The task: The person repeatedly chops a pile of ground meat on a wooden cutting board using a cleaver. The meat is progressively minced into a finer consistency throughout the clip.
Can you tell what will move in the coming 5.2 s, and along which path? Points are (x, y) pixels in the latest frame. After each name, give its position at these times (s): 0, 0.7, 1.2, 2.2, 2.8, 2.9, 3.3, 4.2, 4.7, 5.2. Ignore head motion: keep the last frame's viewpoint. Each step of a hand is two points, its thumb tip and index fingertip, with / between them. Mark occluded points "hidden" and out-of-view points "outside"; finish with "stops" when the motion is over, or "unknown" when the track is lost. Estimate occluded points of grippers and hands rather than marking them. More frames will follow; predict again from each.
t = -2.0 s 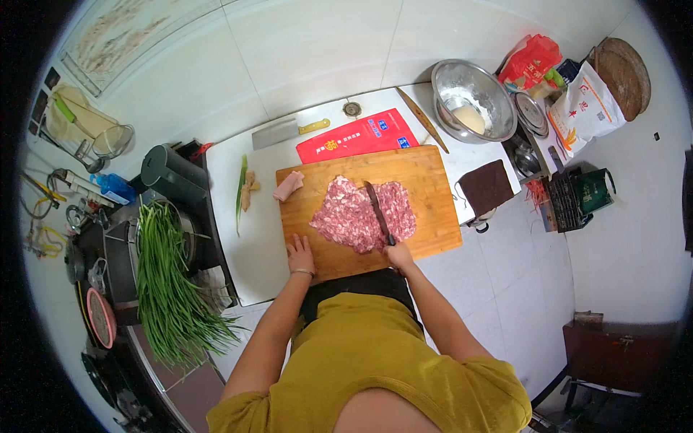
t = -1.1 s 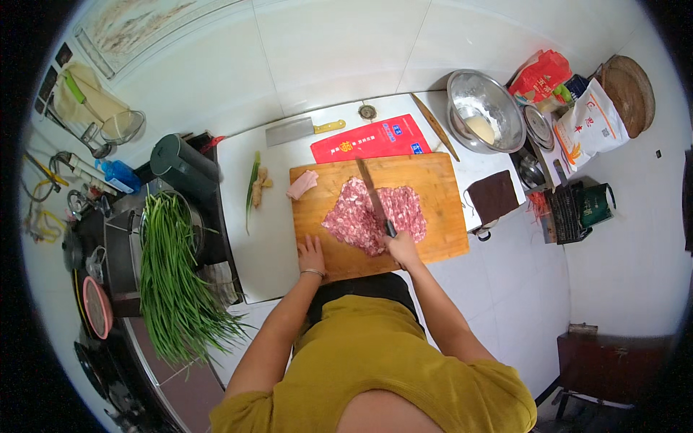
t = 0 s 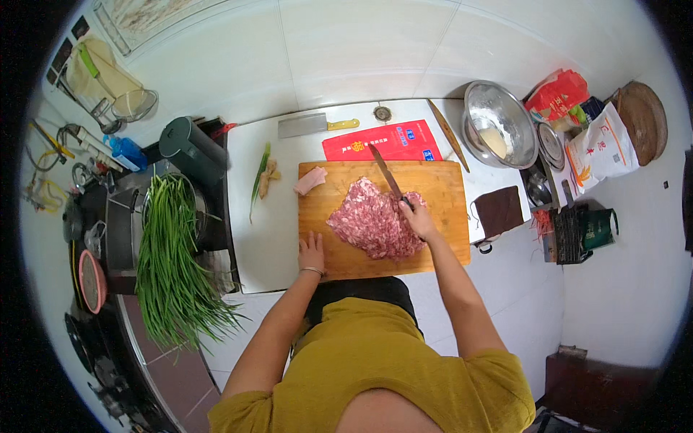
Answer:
black-handled cleaver: (389, 175) (384, 174) (364, 187) (417, 226) (381, 210) (397, 188) (397, 192) (401, 196) (387, 217) (397, 203)
left hand: (325, 272)/(319, 235) (314, 259)/(316, 240) (316, 267)/(315, 239) (318, 256)/(318, 235) (324, 267)/(318, 235) stops
right hand: (402, 205)/(406, 206) (409, 172)/(419, 176) (388, 180)/(382, 176) (450, 241)/(451, 234) (393, 240)/(401, 242) (397, 231)/(402, 235) (400, 237)/(408, 236) (395, 238)/(401, 237) (394, 241)/(400, 245) (399, 237)/(405, 243)

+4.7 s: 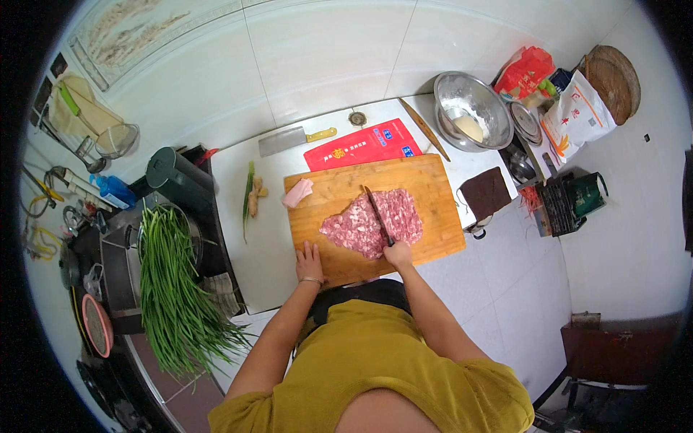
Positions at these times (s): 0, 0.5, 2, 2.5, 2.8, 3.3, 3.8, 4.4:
black-handled cleaver: (378, 215) (385, 201) (358, 224) (367, 200) (360, 217) (368, 199) (372, 214) (367, 203)
right hand: (388, 238)/(395, 241) (392, 232)/(399, 238) (374, 250)/(381, 249) (378, 237)/(387, 239) (374, 243)/(384, 247) (375, 237)/(383, 241) (374, 251)/(380, 254) (380, 238)/(388, 240)

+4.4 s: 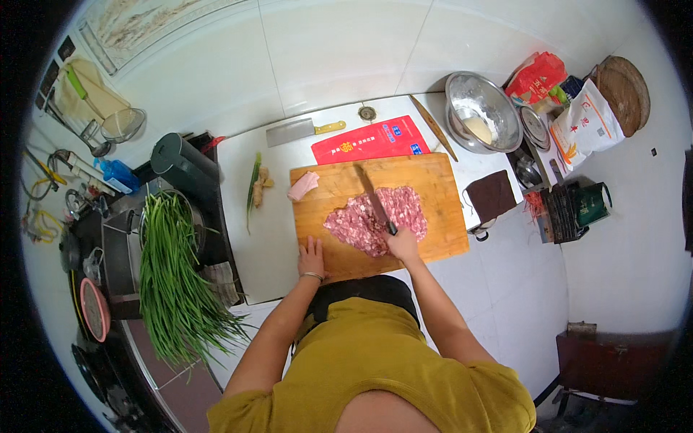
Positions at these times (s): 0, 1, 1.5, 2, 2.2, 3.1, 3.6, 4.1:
black-handled cleaver: (374, 199) (367, 216) (370, 204) (399, 191) (386, 212) (421, 191) (413, 202) (401, 212)
right hand: (385, 235)/(392, 237) (380, 241)/(386, 241) (380, 237)/(386, 237) (394, 232)/(398, 234) (394, 240)/(402, 243) (418, 231)/(421, 238) (410, 234)/(415, 236) (409, 243)/(415, 246)

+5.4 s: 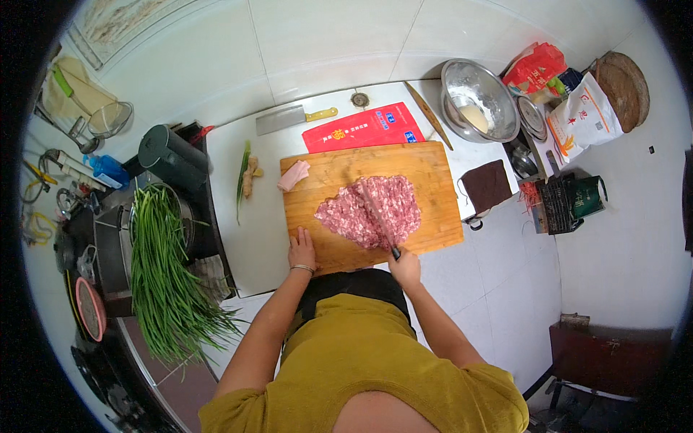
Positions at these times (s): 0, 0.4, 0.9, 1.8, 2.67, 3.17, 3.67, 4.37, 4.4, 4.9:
black-handled cleaver: (378, 219) (323, 243) (333, 235) (383, 213) (398, 208) (423, 220) (383, 216) (383, 200) (384, 194) (393, 181)
pile of minced meat: (369, 212) (369, 212) (369, 212) (388, 210) stops
right hand: (389, 256)/(397, 255) (348, 275)/(357, 271) (358, 264)/(362, 264) (393, 251)/(399, 253) (401, 242)/(405, 249) (429, 251)/(435, 258) (396, 250)/(404, 255) (396, 231)/(403, 233) (397, 229)/(404, 233) (392, 227)/(399, 229)

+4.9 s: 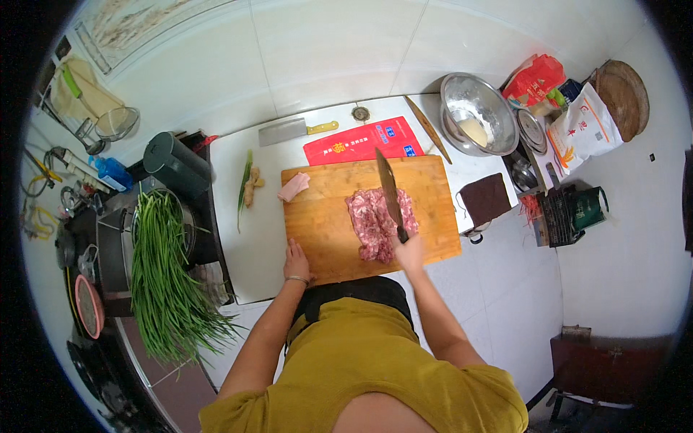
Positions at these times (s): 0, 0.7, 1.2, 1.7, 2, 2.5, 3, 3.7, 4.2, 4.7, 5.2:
black-handled cleaver: (391, 194) (372, 201) (377, 211) (362, 213) (359, 222) (369, 209) (389, 193) (391, 198) (414, 200) (397, 215) (411, 204)
left hand: (312, 275)/(296, 244) (303, 259)/(296, 245) (304, 262)/(296, 246) (307, 269)/(295, 243) (306, 271)/(295, 244) (301, 260)/(296, 244) (308, 270)/(296, 244) (310, 276)/(295, 245) (312, 278)/(296, 245) (309, 274)/(293, 243) (309, 274)/(293, 243)
right hand: (389, 239)/(396, 241) (384, 239)/(390, 239) (378, 243)/(385, 244) (380, 237)/(388, 238) (377, 246)/(384, 246) (384, 238)/(393, 243) (390, 236)/(396, 237) (401, 237)/(408, 239) (406, 239)/(412, 245) (406, 242)/(413, 247) (417, 240)/(422, 247)

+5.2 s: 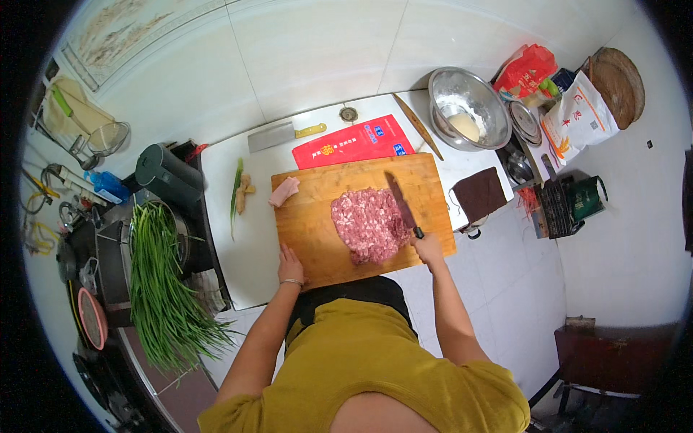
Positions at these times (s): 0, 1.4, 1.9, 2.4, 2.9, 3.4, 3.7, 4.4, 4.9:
black-handled cleaver: (402, 204) (369, 272) (372, 275) (384, 246) (387, 224) (403, 220) (421, 195) (387, 208) (390, 205)
right hand: (410, 239)/(416, 247) (401, 291)/(406, 289) (407, 286)/(409, 286) (415, 253)/(418, 248) (423, 238)/(428, 235) (432, 248)/(439, 247) (415, 241)/(420, 250) (389, 245)/(393, 253) (381, 248)/(386, 251)

